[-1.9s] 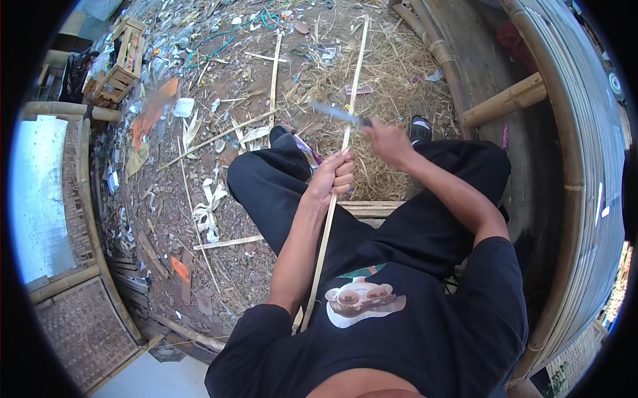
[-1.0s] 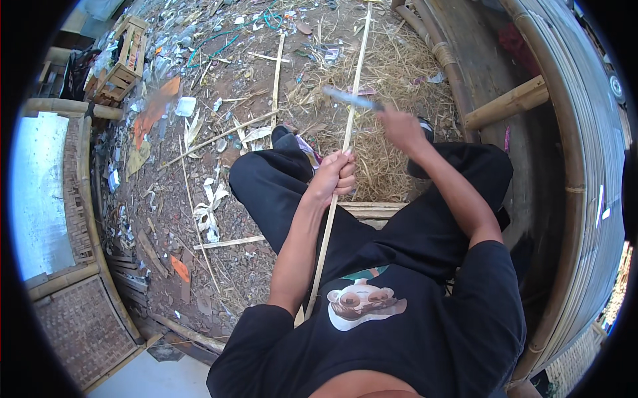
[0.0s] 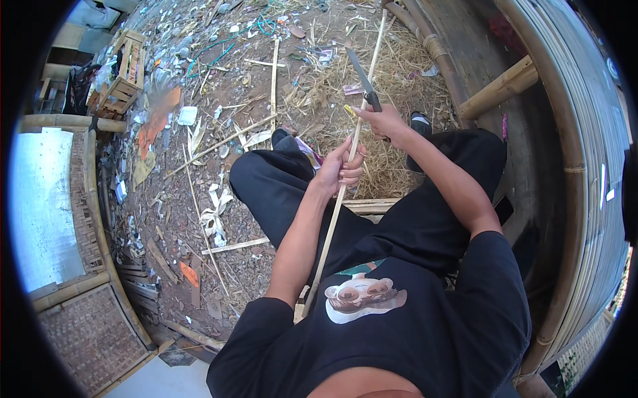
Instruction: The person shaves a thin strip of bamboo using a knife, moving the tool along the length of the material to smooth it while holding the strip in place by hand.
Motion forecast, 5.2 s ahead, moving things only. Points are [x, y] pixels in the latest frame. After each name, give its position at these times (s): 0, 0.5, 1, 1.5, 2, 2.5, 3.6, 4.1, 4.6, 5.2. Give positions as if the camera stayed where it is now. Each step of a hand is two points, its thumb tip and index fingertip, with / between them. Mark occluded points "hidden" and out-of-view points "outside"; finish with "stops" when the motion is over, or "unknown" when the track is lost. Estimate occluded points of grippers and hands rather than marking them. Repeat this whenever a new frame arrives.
thin bamboo strip: [353, 151] [353, 153] [357, 147] [353, 166] [360, 160] [360, 152] [363, 151] [363, 150] [366, 152] [374, 155]
black-handled knife: [368, 90] [373, 77] [369, 92] [359, 136] [362, 155] [376, 125] [375, 158] [380, 130] [376, 140] [384, 95]
left hand: [348, 134]/[363, 148] [327, 153]/[326, 150] [356, 152]/[361, 164] [354, 162]/[357, 167] [361, 157]/[365, 163] [363, 158]/[366, 162] [370, 163]/[372, 166] [379, 173]/[370, 168] [381, 177]/[372, 169] [387, 180]/[379, 172]
right hand: [356, 108]/[366, 116] [361, 95]/[369, 100] [359, 98]/[368, 107] [366, 141]/[377, 140] [374, 153]/[384, 149] [382, 130]/[395, 127] [394, 161]/[398, 160] [394, 138]/[399, 137] [393, 144]/[399, 143] [399, 103]/[406, 104]

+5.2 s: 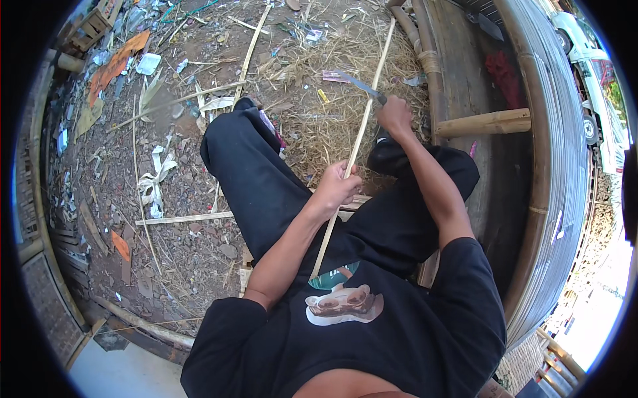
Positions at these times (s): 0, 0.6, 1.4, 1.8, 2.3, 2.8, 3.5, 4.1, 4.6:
thin bamboo strip: [355, 151] [349, 142] [345, 139] [342, 142] [350, 148] [354, 142] [352, 119] [333, 103] [334, 115]
black-handled knife: [371, 92] [360, 116] [350, 105] [345, 110] [373, 88] [373, 78] [389, 56] [349, 77] [341, 102]
left hand: [363, 179]/[356, 169] [357, 175]/[349, 164] [354, 170]/[346, 160] [352, 173]/[345, 163] [357, 172]/[349, 163] [359, 177]/[353, 166] [356, 147]/[346, 146] [312, 173]/[296, 178] [336, 121]/[337, 130]
right hand: [384, 104]/[389, 106] [377, 124]/[379, 124] [375, 114]/[378, 115] [370, 113]/[372, 113] [380, 102]/[381, 101] [386, 101]/[390, 100] [395, 66]/[400, 71] [357, 88]/[364, 91] [349, 109]/[355, 111]

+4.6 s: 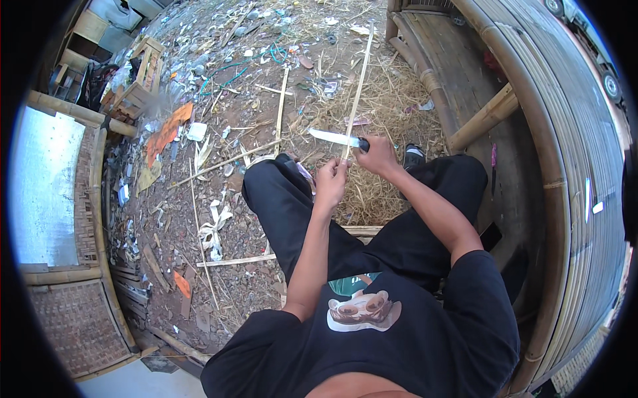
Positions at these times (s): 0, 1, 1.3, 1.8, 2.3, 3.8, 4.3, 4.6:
thin bamboo strip: [345, 153] [332, 172] [334, 174] [344, 178] [349, 182] [345, 184] [355, 198] [348, 215]
black-handled knife: [349, 141] [387, 122] [380, 121] [362, 135] [363, 146] [368, 153] [380, 145] [394, 136]
left hand: [345, 158]/[349, 165] [335, 184]/[336, 194] [337, 180]/[337, 188] [349, 167]/[352, 176] [360, 169]/[355, 176] [358, 190]/[349, 185] [366, 204]/[359, 196] [356, 237]/[347, 226]
right hand: [357, 146]/[364, 147] [390, 133]/[398, 135] [367, 128]/[369, 139] [349, 139]/[362, 148] [367, 157]/[384, 157] [380, 159]/[385, 158] [392, 149]/[396, 148] [406, 142]/[408, 143]

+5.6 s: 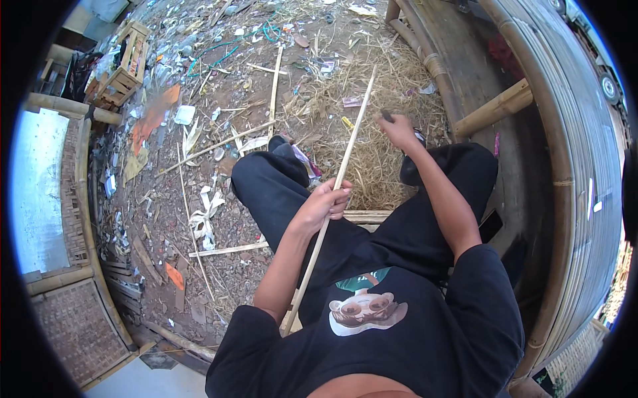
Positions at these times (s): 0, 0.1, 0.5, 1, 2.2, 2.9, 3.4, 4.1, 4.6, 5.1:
thin bamboo strip: [337, 186] [341, 177] [346, 178] [345, 179] [359, 215] [341, 181] [345, 166] [343, 184] [344, 171] [353, 170]
black-handled knife: [385, 113] [373, 115] [373, 146] [348, 165] [394, 128] [378, 108] [379, 108] [369, 111] [361, 135] [377, 124]
left hand: [347, 186]/[349, 183] [351, 177]/[357, 170] [358, 167]/[352, 178] [350, 170]/[350, 174] [355, 223]/[352, 228] [344, 174]/[349, 190] [319, 149]/[326, 127] [349, 155]/[356, 161] [352, 152]/[354, 156] [362, 149]/[364, 154]
right hand: [380, 118]/[388, 129] [379, 128]/[389, 134] [376, 156]/[383, 158] [366, 171]/[373, 171] [394, 137]/[398, 139] [364, 115]/[358, 127] [360, 111]/[351, 112] [359, 120]/[361, 131] [367, 144]/[382, 136] [379, 137]/[397, 139]

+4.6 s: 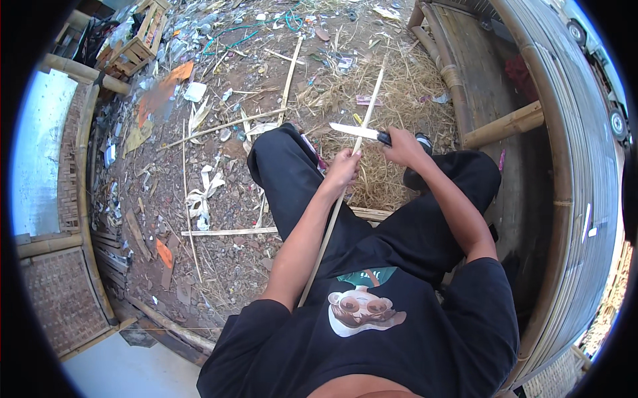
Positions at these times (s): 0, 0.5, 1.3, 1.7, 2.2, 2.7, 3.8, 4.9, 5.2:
thin bamboo strip: [350, 167] [359, 168] [360, 179] [351, 188] [345, 175] [349, 176] [350, 202] [360, 200] [356, 203]
black-handled knife: [371, 134] [386, 126] [396, 125] [412, 117] [370, 139] [365, 150] [403, 131] stops
left hand: [360, 149]/[362, 154] [370, 148]/[372, 153] [378, 167]/[370, 167] [369, 187]/[360, 187] [364, 164]/[355, 168] [364, 163]/[355, 165] [353, 203]/[347, 208] [366, 195]/[368, 197] [358, 204]/[361, 207]
right hand: [375, 143]/[391, 138] [388, 138]/[405, 143] [405, 135]/[409, 135] [415, 129]/[420, 128] [379, 150]/[388, 152] [377, 154]/[383, 154] [408, 137]/[411, 136] [415, 138]/[418, 137] [421, 137]/[421, 137]

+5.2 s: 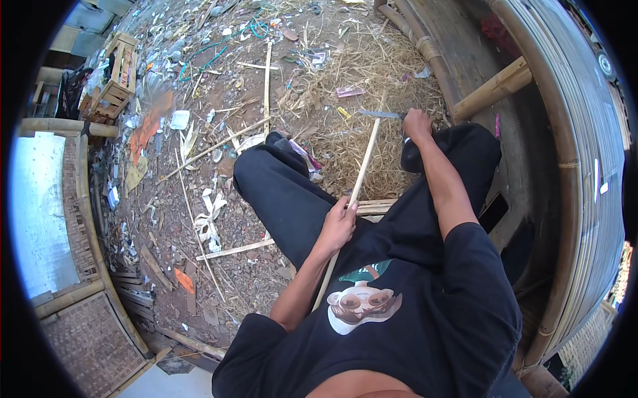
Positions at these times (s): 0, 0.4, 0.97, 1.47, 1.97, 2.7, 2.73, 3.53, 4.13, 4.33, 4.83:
thin bamboo strip: [353, 201] [344, 192] [343, 192] [354, 197] [347, 175] [341, 174] [341, 174] [346, 190] [344, 197] [349, 203] [339, 220]
black-handled knife: [392, 115] [354, 148] [355, 161] [398, 112] [370, 101] [347, 152] [346, 152] [369, 128] [358, 149] [373, 133] [386, 118]
left hand: [355, 202]/[359, 204] [347, 183]/[353, 184] [347, 180]/[352, 181] [360, 190]/[362, 193] [359, 164]/[361, 160] [346, 172]/[348, 181] [347, 172]/[346, 179] [351, 189]/[346, 194] [349, 191]/[344, 196] [352, 198]/[346, 201] [340, 228]/[333, 234]
right hand: [409, 117]/[410, 117] [375, 150]/[379, 147] [373, 165]/[378, 163] [401, 120]/[406, 121] [354, 114]/[360, 122] [364, 156]/[370, 154] [365, 155]/[370, 153] [382, 135]/[386, 133] [377, 145]/[380, 144] [387, 132]/[388, 133] [400, 122]/[401, 123]

